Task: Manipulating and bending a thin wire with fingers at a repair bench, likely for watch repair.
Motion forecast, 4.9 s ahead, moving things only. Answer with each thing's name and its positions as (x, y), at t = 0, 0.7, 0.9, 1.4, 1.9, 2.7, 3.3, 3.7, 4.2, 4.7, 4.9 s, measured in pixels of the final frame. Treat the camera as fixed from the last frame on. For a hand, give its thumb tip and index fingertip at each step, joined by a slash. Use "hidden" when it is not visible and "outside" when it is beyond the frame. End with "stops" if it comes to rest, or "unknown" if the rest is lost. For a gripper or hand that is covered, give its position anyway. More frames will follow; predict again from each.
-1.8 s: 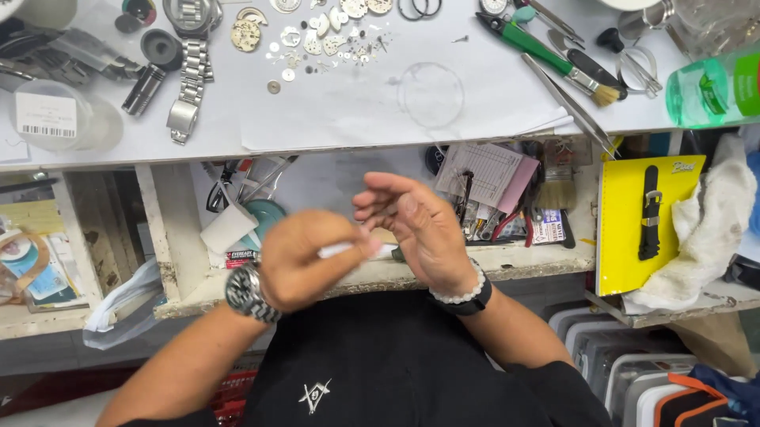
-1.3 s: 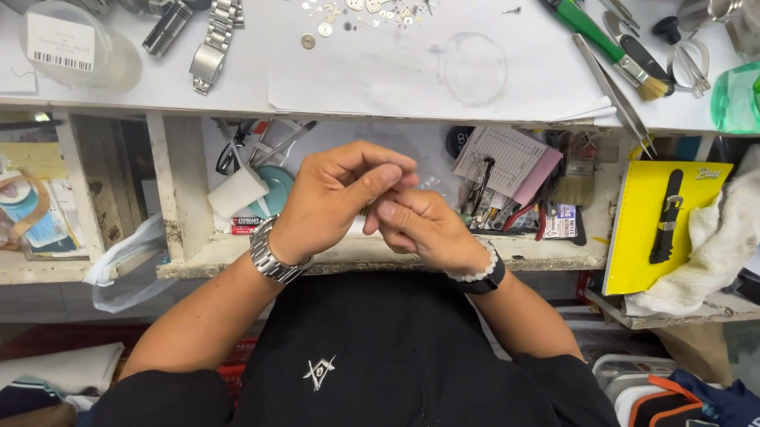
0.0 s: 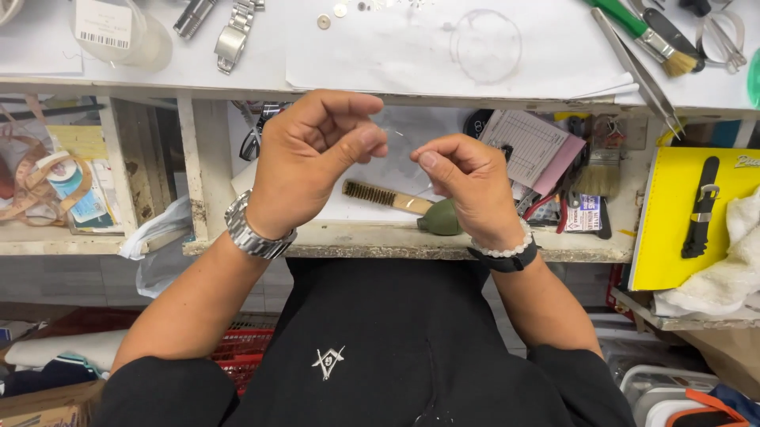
thin coiled mainspring wire: (400, 135) (412, 154) (407, 164) (408, 187) (406, 193) (404, 202) (397, 206) (410, 187) (400, 169) (394, 180) (391, 188)
left hand: (377, 138)/(377, 110) (401, 157)/(405, 148) (397, 165)/(400, 160) (400, 184)/(400, 185) (391, 180)/(387, 188) (395, 183)/(392, 191) (384, 193)/(378, 206) (395, 198)/(394, 193) (391, 186)/(396, 185) (378, 188)/(379, 177) (385, 190)/(385, 178)
right hand: (425, 156)/(417, 156) (414, 158)/(417, 141) (416, 166)/(409, 158) (411, 176)/(411, 189) (438, 162)/(437, 172) (411, 177)/(407, 172) (415, 176)/(408, 183) (425, 168)/(419, 172) (409, 172)/(402, 173) (404, 173)/(400, 173) (399, 178)/(395, 178)

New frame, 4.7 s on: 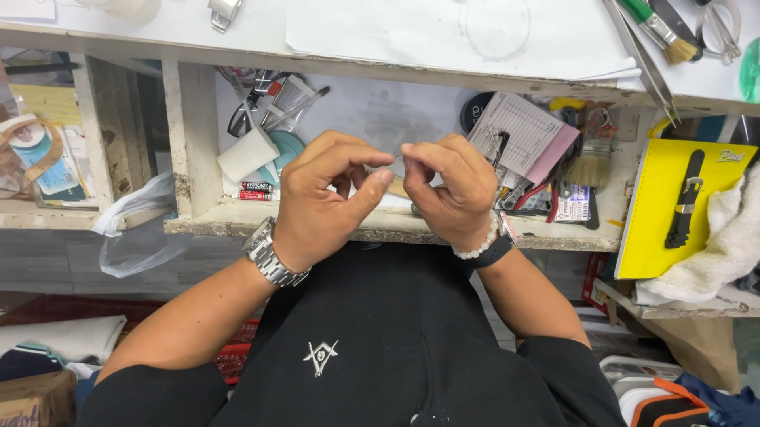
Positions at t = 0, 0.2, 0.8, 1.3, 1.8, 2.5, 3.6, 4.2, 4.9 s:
thin coiled mainspring wire: (399, 157) (396, 164) (381, 161) (366, 157) (398, 164) (403, 192) (499, 88) (527, 39) outside
small round metal watch barrel: outside outside outside outside outside outside outside outside (352, 66)
left hand: (381, 166)/(383, 154) (388, 168)/(389, 155) (369, 179)/(361, 187) (349, 167)/(349, 171) (374, 182)/(373, 184) (386, 200)/(395, 187) (339, 11)/outside (340, 0)/(321, 6) (356, 74)/(360, 52)
right hand: (407, 152)/(404, 150) (402, 157)/(399, 156) (417, 163)/(412, 167) (416, 160)/(413, 138) (399, 171)/(406, 138) (405, 201)/(408, 195) (501, 95)/(507, 95) (540, 45)/(546, 56) outside

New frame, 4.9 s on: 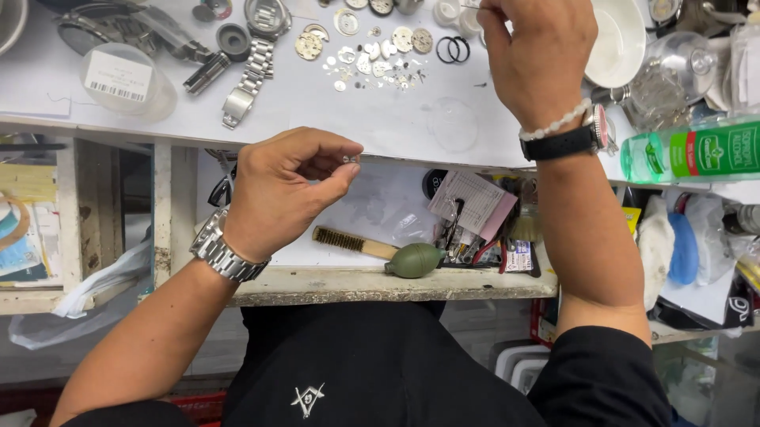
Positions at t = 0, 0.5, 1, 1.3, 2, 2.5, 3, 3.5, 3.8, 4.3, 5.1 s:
thin coiled mainspring wire: (473, 7) (464, 77) (465, 9) (417, 145) (383, 120) (381, 121) (382, 125) (391, 120) (395, 112) (389, 120) (499, 83)
small round metal watch barrel: (351, 159) (356, 133) (370, 113) (370, 117) stops
left hand: (354, 164)/(358, 148) (356, 142)/(358, 126) (369, 119)/(372, 106) (370, 125)/(374, 111) (370, 126)/(375, 112) (370, 128)/(374, 115) (370, 127)/(375, 116) (369, 127)/(375, 115) (373, 126)/(375, 114) (382, 128)/(374, 117) (382, 130)/(374, 118)
right hand: (492, 13)/(499, 15) outside/(489, 12) (480, 15)/(486, 18) (429, 141)/(431, 147) (394, 124)/(393, 129) (392, 124)/(392, 130) (392, 127)/(393, 134) (404, 126)/(407, 131) (409, 123)/(412, 128) (403, 125)/(407, 130) (480, 65)/(480, 70)

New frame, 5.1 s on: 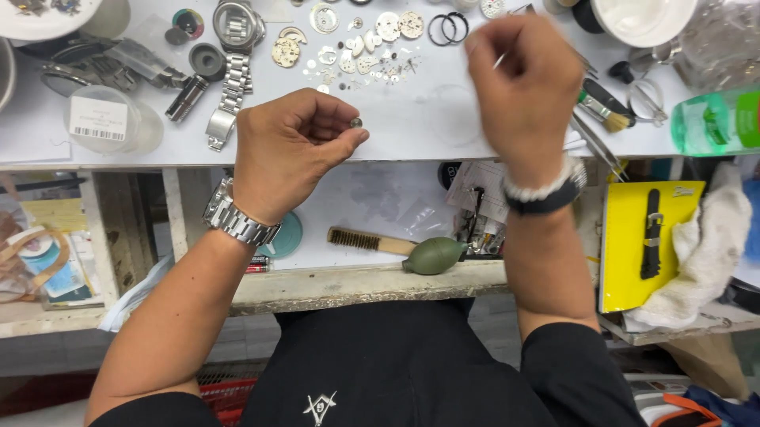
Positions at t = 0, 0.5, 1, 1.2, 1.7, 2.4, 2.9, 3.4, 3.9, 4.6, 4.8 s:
thin coiled mainspring wire: (498, 61) hidden hidden hidden (373, 124) (374, 125) (376, 125) (374, 125) (406, 172) (435, 235) (417, 238)
small round metal watch barrel: (356, 122) (354, 123) (355, 124) (357, 129) (359, 131) (357, 136) (358, 138) (358, 139) (352, 153) (378, 237) (382, 243)
left hand: (367, 132)/(355, 121) (364, 131)/(351, 122) (366, 133)/(350, 124) (370, 134)/(349, 130) (372, 136)/(346, 133) (371, 140)/(344, 136) (364, 142)/(349, 132) (364, 143)/(349, 133) (361, 160)/(352, 149) (378, 248)/(380, 225) (380, 252)/(385, 230)

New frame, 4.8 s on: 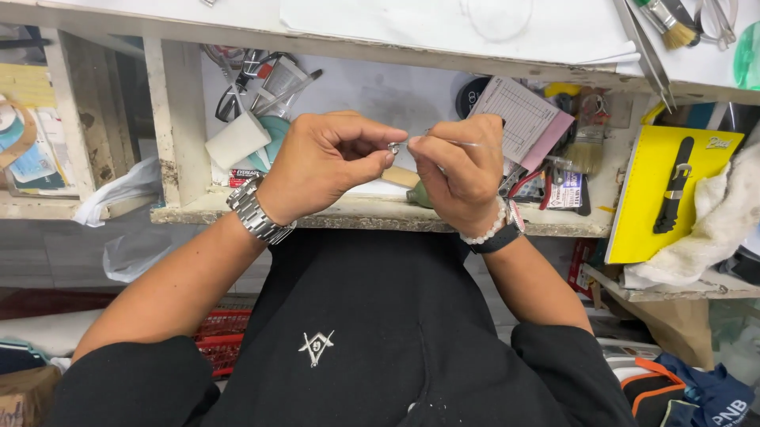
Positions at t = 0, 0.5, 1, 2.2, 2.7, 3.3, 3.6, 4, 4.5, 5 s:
thin coiled mainspring wire: (433, 141) (448, 124) (398, 136) (477, 141) (388, 138) (401, 123) (400, 114) (381, 132) (351, 162) (346, 146)
small round metal watch barrel: (393, 147) (396, 156) (395, 137) (392, 139) (390, 150) (409, 125) (418, 122) (405, 136) (391, 151) (383, 155)
left hand: (390, 158)/(398, 133) (391, 152)/(405, 117) (381, 139)/(383, 105) (385, 135)/(361, 156) (390, 149)/(375, 132) (396, 145)/(406, 132) (398, 129)/(401, 115) (394, 134)/(394, 124) (386, 154)/(385, 140) (380, 162)/(377, 153)
right hand: (414, 142)/(412, 142) (426, 146)/(412, 148) (405, 151)/(400, 136) (390, 147)/(396, 131) (390, 152)/(393, 147) (408, 128)/(410, 132) (424, 128)/(420, 126) (412, 137)/(413, 138) (396, 153)/(399, 149) (385, 156)/(388, 159)

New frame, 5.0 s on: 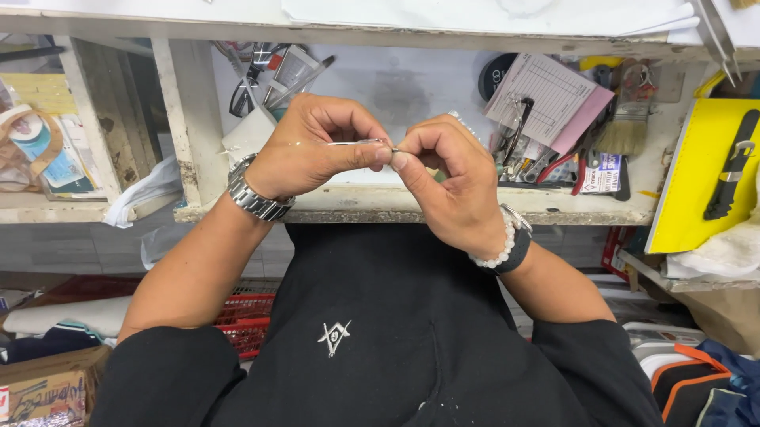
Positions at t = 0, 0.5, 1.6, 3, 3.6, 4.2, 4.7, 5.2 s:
thin coiled mainspring wire: (356, 142) (322, 144) (383, 103) (366, 99) (388, 118) (390, 106) (366, 86) (364, 92)
small round metal watch barrel: (395, 149) (397, 143) (409, 126) (412, 128) (415, 138) (413, 127) (425, 121) (434, 111)
left hand: (393, 157)/(390, 147) (399, 150)/(393, 145) (405, 129)/(409, 130) (407, 127)/(407, 126) (415, 138)/(417, 134) (412, 128)/(409, 122) (417, 117)/(413, 104) (403, 117)/(399, 114)
right hand: (398, 151)/(402, 154) (398, 147)/(405, 141) (403, 144)/(409, 122) (414, 130)/(417, 109) (408, 144)/(407, 123) (413, 131)/(421, 130) (424, 119)/(429, 123) (434, 111)/(437, 114)

